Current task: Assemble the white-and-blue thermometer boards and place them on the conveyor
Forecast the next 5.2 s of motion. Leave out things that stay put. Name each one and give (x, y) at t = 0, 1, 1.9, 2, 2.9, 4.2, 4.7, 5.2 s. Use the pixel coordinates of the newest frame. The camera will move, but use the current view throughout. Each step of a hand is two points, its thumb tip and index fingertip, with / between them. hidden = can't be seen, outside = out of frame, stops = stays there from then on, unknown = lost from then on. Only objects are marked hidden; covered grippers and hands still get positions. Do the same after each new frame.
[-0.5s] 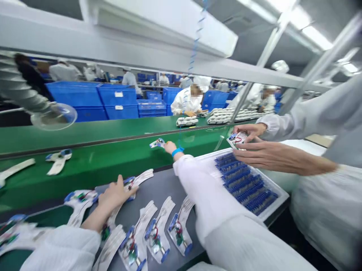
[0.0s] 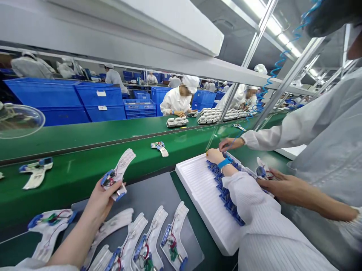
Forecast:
white-and-blue thermometer assembly: (117, 176) (153, 219) (149, 213) (149, 212) (143, 212) (168, 156) stops
white-and-blue thermometer assembly: (149, 245) (149, 245) (149, 245) (149, 245) (149, 245) (157, 213) (150, 207) (152, 216)
small blue plastic part: hidden (169, 214) (164, 201) (164, 202) hidden hidden hidden hidden
small blue plastic part: hidden hidden hidden hidden hidden hidden (167, 215) (159, 215)
left hand: (123, 180)/(116, 174) (164, 214)/(154, 189) (160, 205)/(150, 189) (161, 207)/(151, 189) (161, 203)/(149, 192) (156, 223)/(160, 203) (156, 207)/(133, 188) (152, 224)/(145, 196)

